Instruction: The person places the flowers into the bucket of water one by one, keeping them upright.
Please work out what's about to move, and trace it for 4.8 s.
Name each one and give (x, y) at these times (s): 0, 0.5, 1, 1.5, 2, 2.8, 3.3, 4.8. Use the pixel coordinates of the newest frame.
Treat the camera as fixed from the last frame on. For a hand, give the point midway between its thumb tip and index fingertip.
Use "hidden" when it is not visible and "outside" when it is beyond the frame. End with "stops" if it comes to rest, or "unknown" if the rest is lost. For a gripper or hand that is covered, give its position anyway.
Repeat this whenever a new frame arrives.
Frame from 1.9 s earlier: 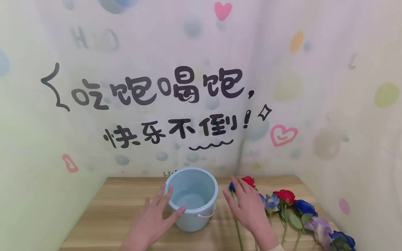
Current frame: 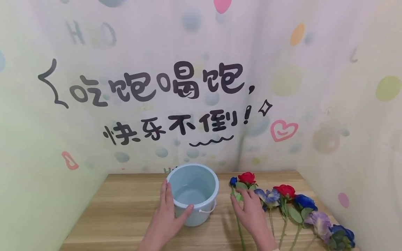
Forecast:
small blue tulip: (236, 194) (236, 194) (236, 194) (236, 194) (236, 194) (233, 192) (232, 190) (233, 166)
right hand: (232, 193) (232, 195) (231, 195) (229, 203) (232, 203) (235, 198) (234, 197) (233, 171)

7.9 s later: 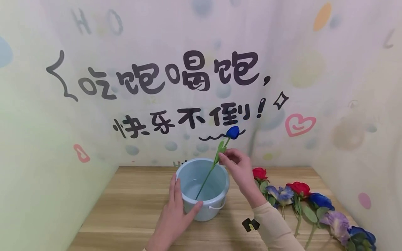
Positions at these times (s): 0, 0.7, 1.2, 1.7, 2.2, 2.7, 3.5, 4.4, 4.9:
small blue tulip: (219, 153) (212, 161) (209, 165) (212, 166) (218, 169) stops
right hand: (219, 154) (211, 163) (207, 168) (211, 169) (219, 169) (224, 169) (225, 169) (230, 167) (242, 165)

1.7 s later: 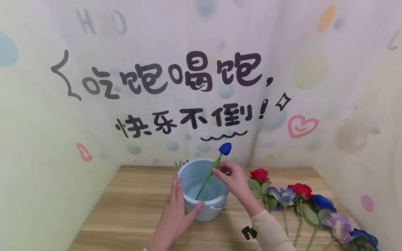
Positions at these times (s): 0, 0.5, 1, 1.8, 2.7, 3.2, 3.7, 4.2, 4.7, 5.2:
small blue tulip: (214, 167) (220, 170) stops
right hand: (212, 169) (220, 169) (225, 169) (227, 170) (231, 168) (244, 166) (257, 188) (257, 193) (257, 194) (260, 191)

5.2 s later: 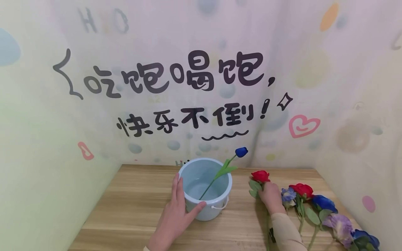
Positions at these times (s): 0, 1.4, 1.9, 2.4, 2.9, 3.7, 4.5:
red rose with leafy stem: (261, 179) (265, 151) (284, 126) (310, 112) (297, 112) (250, 132) (236, 149)
right hand: (260, 191) (264, 161) (280, 135) (294, 123) (281, 122) (242, 141) (228, 157)

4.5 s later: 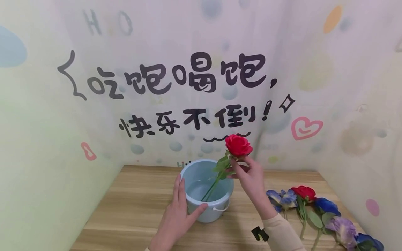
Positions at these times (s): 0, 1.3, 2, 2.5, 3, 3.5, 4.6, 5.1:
red rose with leafy stem: (237, 150) (255, 160) (259, 163) stops
blue-violet iris: (283, 199) (283, 199) (283, 199) (283, 199) (283, 199) (276, 196) (282, 169) (301, 144)
right hand: (229, 158) (244, 167) (251, 170) (259, 176) (275, 200) (280, 206) (285, 183) (301, 157)

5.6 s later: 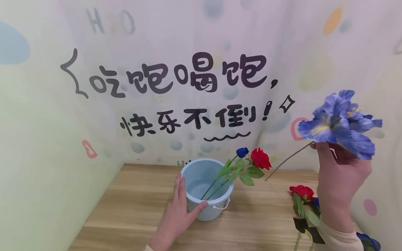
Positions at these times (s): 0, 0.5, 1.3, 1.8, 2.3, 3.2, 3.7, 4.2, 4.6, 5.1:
blue-violet iris: (338, 127) (304, 127) (238, 158) (225, 172) (220, 179) (235, 179) (239, 175) stops
right hand: (326, 132) (290, 131) (235, 167) (225, 178) (220, 180) (231, 187) (235, 184) (237, 183) (242, 188) (293, 197)

